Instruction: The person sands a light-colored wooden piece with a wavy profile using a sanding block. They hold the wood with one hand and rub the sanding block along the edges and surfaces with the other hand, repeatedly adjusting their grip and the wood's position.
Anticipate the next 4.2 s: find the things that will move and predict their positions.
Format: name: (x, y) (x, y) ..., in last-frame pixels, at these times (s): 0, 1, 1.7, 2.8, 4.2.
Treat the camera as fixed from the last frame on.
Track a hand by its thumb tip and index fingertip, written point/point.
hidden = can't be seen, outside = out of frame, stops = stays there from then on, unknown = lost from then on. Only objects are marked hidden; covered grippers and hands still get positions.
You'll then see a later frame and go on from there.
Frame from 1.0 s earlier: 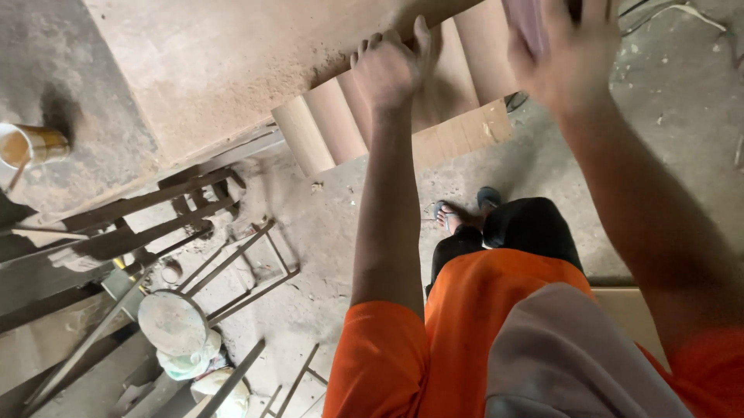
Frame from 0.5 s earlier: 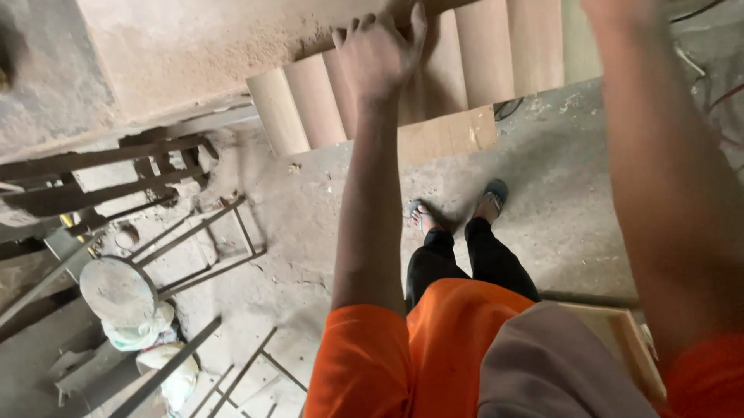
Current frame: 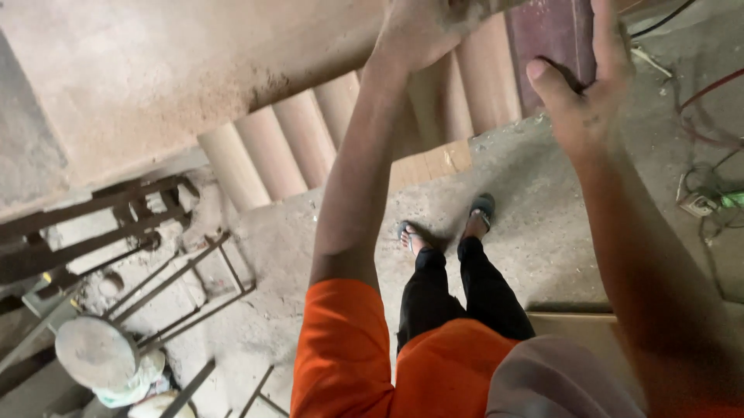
purple sanding block: (556, 49) (559, 124) (543, 3) hidden outside
left hand: (492, 13)/(464, 13) (458, 66)/(443, 44) (461, 65)/(460, 51) (461, 66)/(461, 50) (461, 65)/(455, 44)
right hand: (535, 64)/outside (528, 136)/(582, 84) (516, 27)/outside unknown

